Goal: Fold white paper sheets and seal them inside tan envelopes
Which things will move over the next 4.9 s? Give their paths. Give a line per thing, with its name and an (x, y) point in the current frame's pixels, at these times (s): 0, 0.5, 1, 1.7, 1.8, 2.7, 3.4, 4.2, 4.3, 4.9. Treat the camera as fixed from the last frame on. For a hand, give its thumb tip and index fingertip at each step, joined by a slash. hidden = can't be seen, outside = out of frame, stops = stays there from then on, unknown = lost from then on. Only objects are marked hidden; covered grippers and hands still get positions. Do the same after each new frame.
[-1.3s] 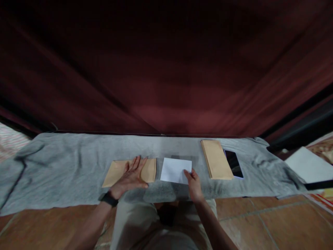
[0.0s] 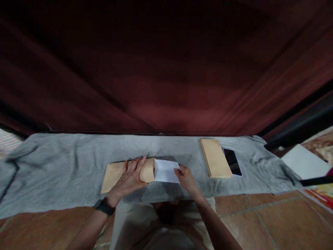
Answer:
folded white paper: (168, 172) (160, 170) hidden hidden hidden hidden hidden hidden hidden hidden
tan envelope: (129, 174) (130, 174) (132, 175) (134, 175) (135, 175) (137, 175) (167, 165) stops
left hand: (144, 181)/(145, 158) (144, 181)/(146, 158) (146, 182)/(148, 159) (147, 182)/(149, 159) (147, 183)/(150, 161) (149, 186)/(156, 172) (168, 192)/(173, 182) (166, 191)/(172, 183) (167, 195)/(173, 184) (172, 205)/(170, 186)
right hand: (175, 170)/(172, 170) (164, 169)/(161, 169) unknown

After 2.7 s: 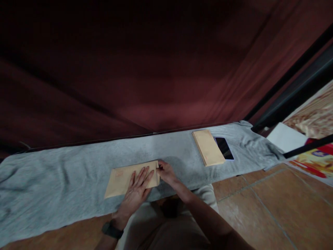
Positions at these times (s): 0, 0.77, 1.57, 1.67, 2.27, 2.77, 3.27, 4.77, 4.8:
tan envelope: (133, 178) (162, 163) stops
left hand: (148, 186)/(153, 172) (168, 188)/(171, 178) (165, 187)/(170, 179) (167, 192)/(171, 180) (173, 200)/(169, 182) (171, 200)/(167, 182) (167, 200)/(165, 183) (163, 190)/(166, 180) (163, 189)/(165, 179)
right hand: (157, 170)/(154, 167) (173, 176)/(174, 182) (174, 191)/(168, 182) (175, 191)/(168, 182) (181, 184)/(175, 174) (175, 191)/(170, 180) (175, 189)/(170, 179) stops

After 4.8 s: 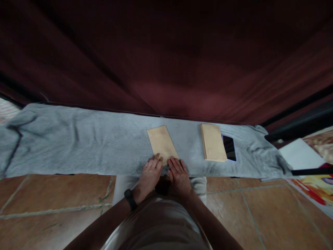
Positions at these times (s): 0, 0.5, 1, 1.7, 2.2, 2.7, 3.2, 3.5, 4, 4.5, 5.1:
left hand: (159, 168)/(163, 160) (160, 161)/(156, 150) (171, 158)/(157, 141) (161, 157)/(160, 146) (164, 166)/(171, 155) (169, 174)/(168, 158) (167, 173)/(167, 159) (165, 171)/(167, 159) (170, 138)/(172, 130) (172, 141)/(175, 133) (172, 164)/(178, 154)
right hand: (170, 171)/(167, 161) (169, 170)/(167, 160) (173, 161)/(170, 153) (173, 160)/(170, 162) (170, 167)/(167, 157) (172, 167)/(170, 157) (167, 164)/(165, 154) (165, 162)/(165, 151) (166, 165)/(165, 154) (168, 164)/(165, 155) (174, 162)/(171, 154)

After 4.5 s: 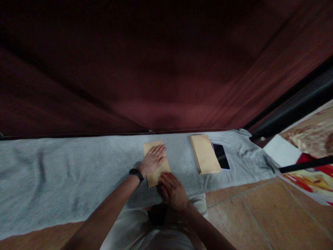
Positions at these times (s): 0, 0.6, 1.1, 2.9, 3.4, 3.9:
tan envelope: (157, 163) (157, 161) (157, 161) (159, 157) (203, 147) (205, 152)
left hand: (164, 159)/(166, 150) (166, 186)/(171, 173) (167, 199)/(168, 184) (155, 181)/(162, 175) (175, 180)/(181, 169) unknown
right hand: (162, 188)/(158, 179) (168, 184)/(164, 175) (163, 186)/(158, 176) unknown

